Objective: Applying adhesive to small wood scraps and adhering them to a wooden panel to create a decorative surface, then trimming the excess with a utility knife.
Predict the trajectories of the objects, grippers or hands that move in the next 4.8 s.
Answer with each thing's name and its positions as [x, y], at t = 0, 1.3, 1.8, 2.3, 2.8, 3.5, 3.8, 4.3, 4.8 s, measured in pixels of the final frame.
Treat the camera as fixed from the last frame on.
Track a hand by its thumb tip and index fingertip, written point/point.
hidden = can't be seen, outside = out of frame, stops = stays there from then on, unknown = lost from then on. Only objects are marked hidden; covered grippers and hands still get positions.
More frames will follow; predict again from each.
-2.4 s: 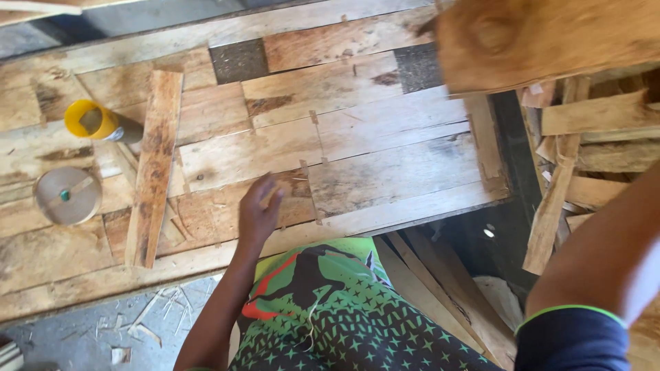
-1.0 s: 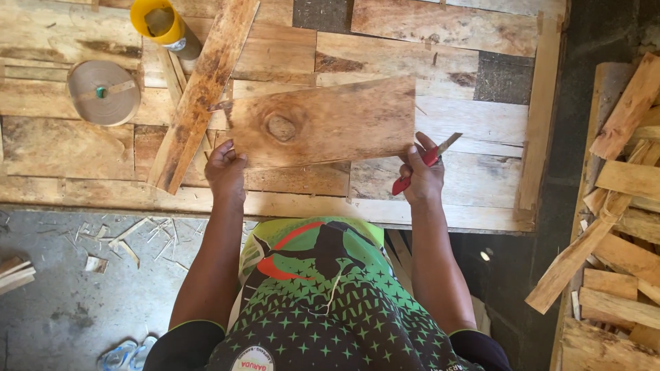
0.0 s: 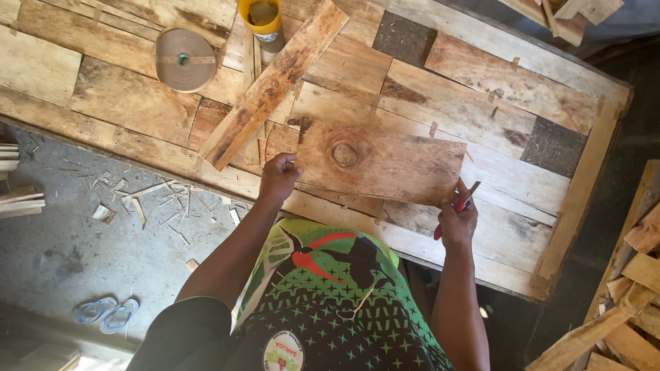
brown wood veneer piece with a round knot: [378, 164] [487, 166] [489, 165] [490, 163] stops
red utility knife: [458, 207] [554, 213] [544, 210] [546, 209] [551, 210] [507, 165] stops
left hand: [302, 169]/[298, 157] [415, 155]/[414, 153] [426, 155]/[425, 150] [453, 171]/[464, 151] [466, 186]/[489, 166] [466, 183]/[488, 169] [464, 179]/[487, 167] stops
right hand: [444, 200]/[455, 181] [542, 209]/[545, 206] [536, 210]/[549, 207] [538, 210]/[549, 206] [543, 212]/[554, 208] [509, 176]/[517, 163] [504, 177]/[514, 162] [503, 177]/[519, 160] [504, 176]/[519, 158]

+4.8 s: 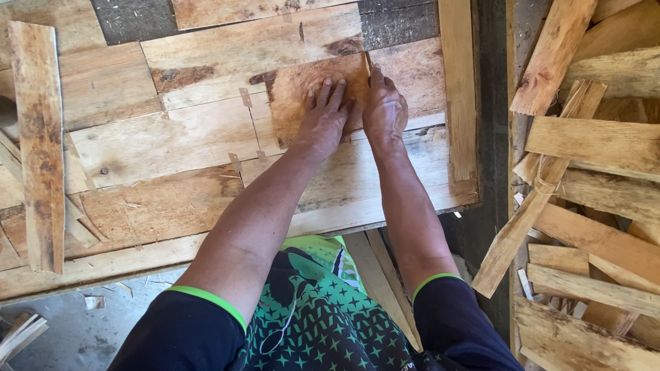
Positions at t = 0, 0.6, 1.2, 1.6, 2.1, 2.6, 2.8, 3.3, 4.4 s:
brown wood veneer piece with a round knot: [355, 91] [351, 92] [349, 92] [318, 97] [231, 115] [219, 118] [221, 116] [228, 117] [230, 111]
red utility knife: [370, 78] [368, 80] [367, 85] [332, 94] [239, 108] [234, 104] [238, 100] [234, 104] [242, 118]
left hand: [334, 128]/[355, 96] [333, 128]/[343, 90] [287, 120]/[272, 118] [256, 125]/[248, 115] [176, 147]/[171, 140] [213, 151]/[209, 135] [231, 160]/[229, 130] [235, 156]/[234, 130] [234, 148]/[236, 126]
right hand: [378, 97]/[381, 66] [377, 94]/[376, 72] [369, 92]/[369, 78] [331, 102]/[332, 92] [252, 124]/[241, 94] [247, 121]/[235, 95] [254, 119]/[244, 89] [246, 125]/[236, 95] [254, 131]/[243, 107]

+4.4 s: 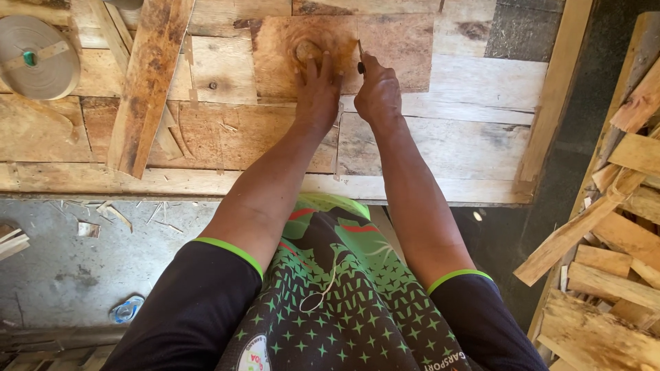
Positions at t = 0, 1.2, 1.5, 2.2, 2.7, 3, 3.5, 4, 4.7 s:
brown wood veneer piece with a round knot: [343, 55] [346, 51] [342, 50] [337, 53] [332, 60] stops
red utility knife: [361, 65] [365, 100] [362, 102] [362, 127] [352, 49] [350, 49] [349, 47] [353, 53] [353, 89]
left hand: [331, 93]/[340, 72] [339, 94]/[341, 72] [344, 89]/[338, 87] [343, 88]/[337, 80] [338, 78]/[337, 50] [335, 80]/[336, 48] [330, 90]/[335, 50] stops
right hand: [367, 83]/[366, 55] [370, 124]/[369, 93] [369, 121]/[369, 94] [368, 141]/[367, 114] [348, 58]/[359, 39] [346, 57]/[357, 38] [354, 60]/[357, 35] [358, 67]/[351, 54] [358, 101]/[352, 83]

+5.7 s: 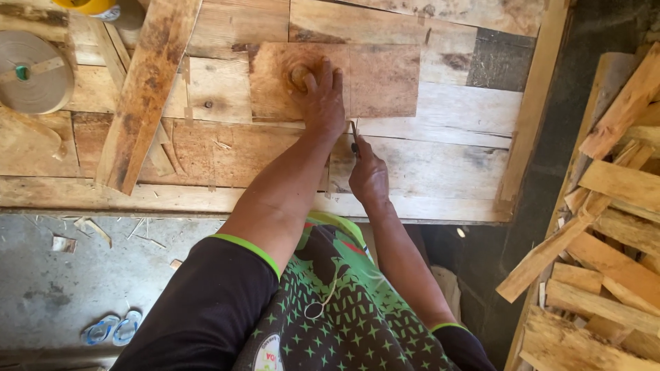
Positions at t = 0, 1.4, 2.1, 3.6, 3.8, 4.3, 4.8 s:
brown wood veneer piece with a round knot: [334, 80] [337, 85] [338, 86] [307, 82] stops
red utility knife: [356, 146] [356, 76] [358, 87] [376, 174] [384, 188] stops
left hand: [336, 115]/[339, 74] [341, 117]/[340, 76] [337, 117]/[340, 75] [336, 112]/[343, 71] [336, 110]/[343, 75] [330, 88]/[352, 58] [325, 93]/[357, 53]
right hand: [362, 161]/[360, 138] [355, 88]/[362, 66] [362, 98]/[356, 85] [379, 181]/[381, 175] [396, 169]/[402, 165] [422, 101]/[429, 99] [438, 97]/[439, 94]

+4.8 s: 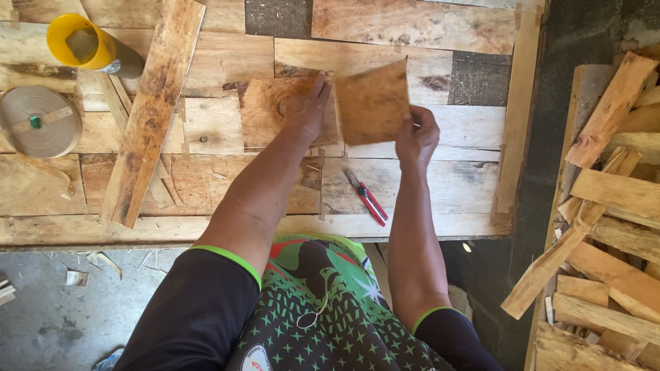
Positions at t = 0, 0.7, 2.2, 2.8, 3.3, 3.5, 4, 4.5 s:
brown wood veneer piece with a round knot: [287, 111] [294, 115] stops
small square brown veneer piece: [373, 103] [462, 128] [480, 100] stops
red utility knife: [366, 197] [366, 197] [366, 197] [366, 197] [366, 197] [366, 197] [366, 201] [379, 201]
left hand: [304, 121]/[329, 82] [323, 127]/[334, 89] [436, 111]/[454, 98] [434, 112]/[453, 98] [432, 112]/[453, 98] [431, 113]/[452, 99] [430, 110]/[454, 99] [428, 109]/[452, 104]
right hand: [408, 114]/[409, 111] [485, 151]/[499, 151] [496, 127]/[501, 123] [498, 128]/[500, 124] [495, 128]/[499, 124] [498, 131]/[505, 126] [368, 204]/[377, 190] [382, 209]/[387, 193]

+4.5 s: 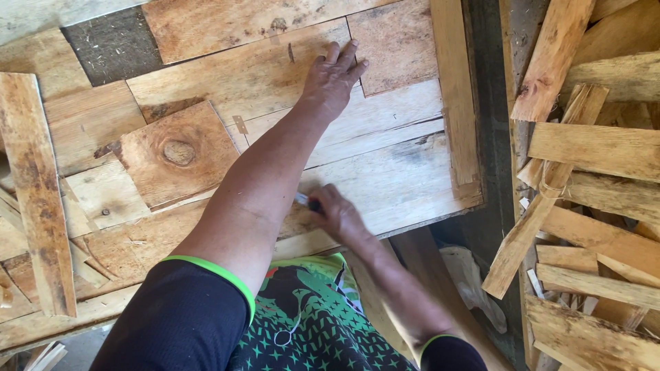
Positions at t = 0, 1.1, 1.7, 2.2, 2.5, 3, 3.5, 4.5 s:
small square brown veneer piece: [393, 46] [395, 44] [395, 48] [382, 68] [335, 108] [274, 138] [285, 133] [289, 129]
red utility knife: [313, 204] [424, 75] [425, 76] [422, 99] [384, 138] [338, 122] [353, 139] [314, 114]
left hand: [337, 81]/[366, 64] [339, 83]/[368, 62] [340, 81]/[355, 58] [362, 86]/[356, 84] [320, 142]/[316, 142] [289, 176]/[291, 175] [301, 192]/[308, 170] [296, 183]/[313, 160]
right hand: [314, 215]/[314, 197] [401, 79]/[393, 79] [404, 84]/[398, 85] [398, 105]/[393, 106] [359, 155]/[353, 148] [323, 157]/[320, 155] [330, 163]/[332, 164] [318, 130]/[319, 107]

